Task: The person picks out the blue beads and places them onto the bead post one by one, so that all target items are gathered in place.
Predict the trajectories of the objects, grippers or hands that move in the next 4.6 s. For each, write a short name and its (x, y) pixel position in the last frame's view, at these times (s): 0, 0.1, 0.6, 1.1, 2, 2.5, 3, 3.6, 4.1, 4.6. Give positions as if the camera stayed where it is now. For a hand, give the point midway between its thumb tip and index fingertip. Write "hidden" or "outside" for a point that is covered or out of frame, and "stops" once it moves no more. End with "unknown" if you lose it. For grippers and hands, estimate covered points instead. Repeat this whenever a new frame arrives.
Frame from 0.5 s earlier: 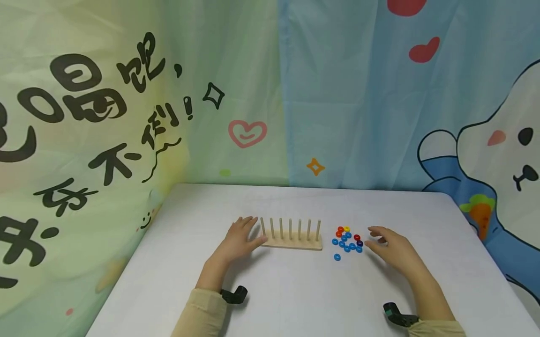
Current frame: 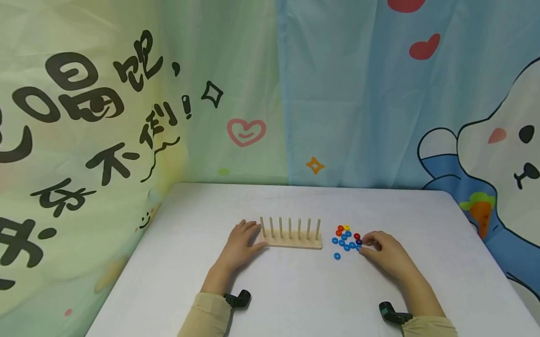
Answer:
blue bead: (359, 247) (359, 247) (359, 246) (358, 241) (331, 217) (320, 218) (317, 227) (316, 238) stops
right hand: (364, 243) (364, 244) (363, 243) (363, 240) (335, 219) (325, 218) (323, 228) (323, 236) (328, 235) (342, 249)

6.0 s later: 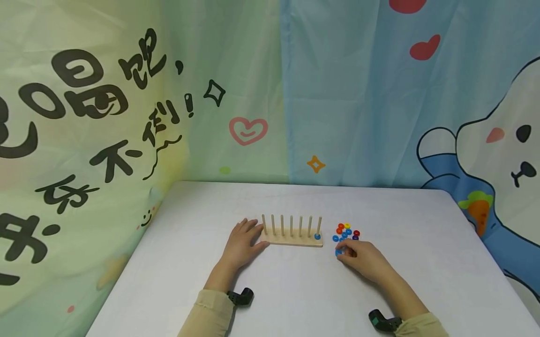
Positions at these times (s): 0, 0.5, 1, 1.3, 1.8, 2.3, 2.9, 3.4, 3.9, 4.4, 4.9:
blue bead: (338, 252) (336, 232) (328, 217) (322, 215) (319, 221) (318, 234) stops
right hand: (340, 251) (340, 233) (332, 217) (326, 215) (323, 221) (323, 232) (327, 232) (356, 243) (357, 244) (352, 244) (351, 244)

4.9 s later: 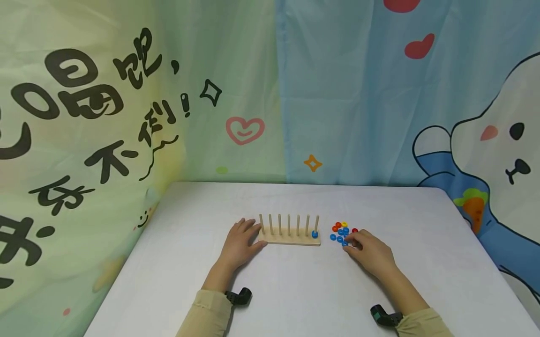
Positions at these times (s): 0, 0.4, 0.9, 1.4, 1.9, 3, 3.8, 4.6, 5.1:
blue bead: (345, 243) (346, 239) (336, 224) (321, 216) (317, 219) (315, 233) stops
right hand: (349, 242) (350, 238) (340, 225) (326, 216) (322, 219) (320, 232) (349, 233) (345, 239) (346, 242)

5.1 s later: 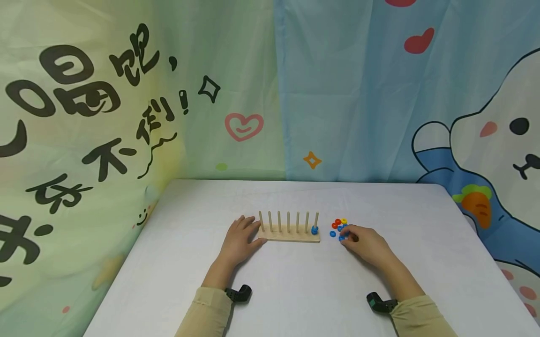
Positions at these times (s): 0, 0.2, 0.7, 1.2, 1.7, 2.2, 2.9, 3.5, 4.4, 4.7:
blue bead: (342, 238) (342, 237) (335, 221) (323, 211) (316, 215) (315, 225) stops
right hand: (345, 237) (346, 235) (339, 222) (327, 211) (321, 214) (320, 224) (322, 224) (340, 230) (337, 235) (337, 235)

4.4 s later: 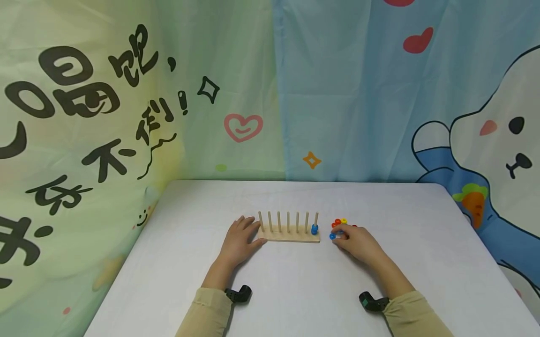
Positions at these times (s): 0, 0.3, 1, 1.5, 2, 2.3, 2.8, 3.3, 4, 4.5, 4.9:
blue bead: (332, 236) (332, 237) (331, 227) (323, 212) (317, 211) (316, 215) (315, 223) stops
right hand: (337, 235) (337, 235) (335, 226) (327, 213) (321, 212) (320, 216) (320, 223) (327, 223) (356, 231) stops

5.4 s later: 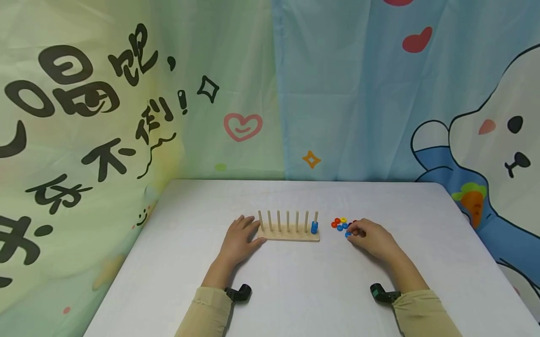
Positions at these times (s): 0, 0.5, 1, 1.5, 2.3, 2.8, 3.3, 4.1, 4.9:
blue bead: (348, 234) (348, 223) (334, 211) (319, 208) (315, 219) stops
right hand: (352, 233) (351, 222) (338, 211) (323, 209) (320, 219) (324, 219) (348, 225) (353, 222) (350, 227)

